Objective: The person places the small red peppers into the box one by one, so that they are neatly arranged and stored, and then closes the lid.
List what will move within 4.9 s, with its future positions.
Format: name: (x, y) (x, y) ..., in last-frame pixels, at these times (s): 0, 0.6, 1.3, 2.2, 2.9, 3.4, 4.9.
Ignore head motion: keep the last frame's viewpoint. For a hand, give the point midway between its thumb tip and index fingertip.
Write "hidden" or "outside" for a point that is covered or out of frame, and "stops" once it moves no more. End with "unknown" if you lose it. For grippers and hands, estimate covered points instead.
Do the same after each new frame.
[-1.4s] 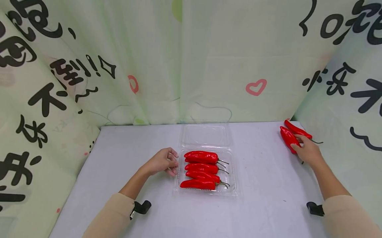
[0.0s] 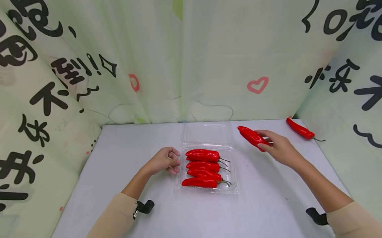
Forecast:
red chili pepper: (253, 138) (232, 142) (215, 151) (205, 160) (203, 162) stops
right hand: (260, 139) (241, 143) (225, 152) (215, 161) (213, 163) stops

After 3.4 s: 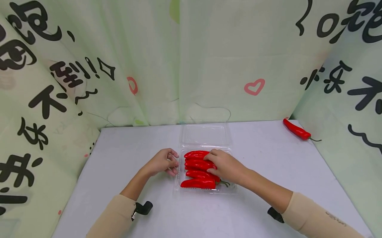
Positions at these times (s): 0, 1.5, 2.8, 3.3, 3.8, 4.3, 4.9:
right hand: (211, 165) (212, 165) (242, 148) (267, 136) (290, 127) (298, 127) (300, 132)

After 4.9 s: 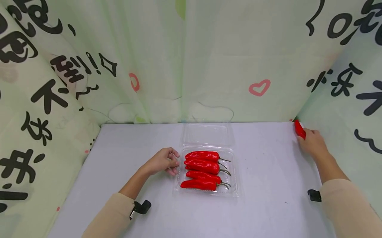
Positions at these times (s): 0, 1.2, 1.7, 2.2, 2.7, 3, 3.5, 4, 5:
red chili pepper: (301, 131) (298, 136) (295, 136) (294, 136) (291, 136) (288, 137) (279, 140) (264, 144) (223, 154)
right hand: (304, 134) (304, 138) (301, 139) (300, 139) (298, 138) (294, 140) (284, 142) (271, 146) (231, 155)

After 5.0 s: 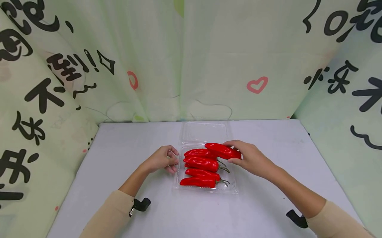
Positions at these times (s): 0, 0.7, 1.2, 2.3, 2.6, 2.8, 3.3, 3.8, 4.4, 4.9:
red chili pepper: (222, 151) (203, 167) (197, 170) (199, 172) stops
right hand: (230, 153) (212, 168) (207, 169) (209, 172) (209, 172) (210, 172) (216, 165) (225, 146) (231, 127) (232, 121)

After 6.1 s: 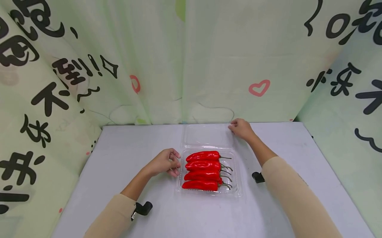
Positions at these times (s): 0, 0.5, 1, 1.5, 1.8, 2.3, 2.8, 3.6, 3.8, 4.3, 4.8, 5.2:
red chili pepper: (204, 166) (204, 165) (207, 161) (208, 156) (208, 154) (208, 150) (207, 147) (207, 144) stops
red chili pepper: (203, 176) (203, 175) (206, 171) (207, 166) (208, 163) (207, 160) (207, 155) (207, 153) stops
clear plastic clamshell box: (209, 168) (209, 167) (211, 163) (212, 158) (212, 155) (212, 152) (212, 148) stops
left hand: (186, 160) (186, 160) (188, 157) (189, 153) (190, 151) (190, 147) (191, 144) (190, 140) (190, 140) (186, 148) (189, 156) (190, 162)
right hand: (234, 125) (236, 119) (239, 112) (244, 109) (247, 113) (250, 126) (249, 134) (247, 146) (247, 148) (246, 154) stops

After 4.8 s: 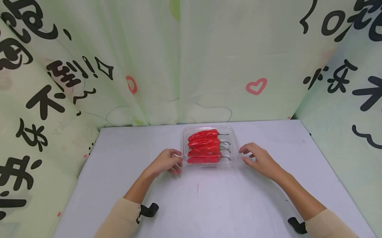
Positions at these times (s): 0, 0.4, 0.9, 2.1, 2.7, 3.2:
left hand: (188, 157) (189, 162) stops
right hand: (245, 154) (244, 156) (244, 160) (242, 164) stops

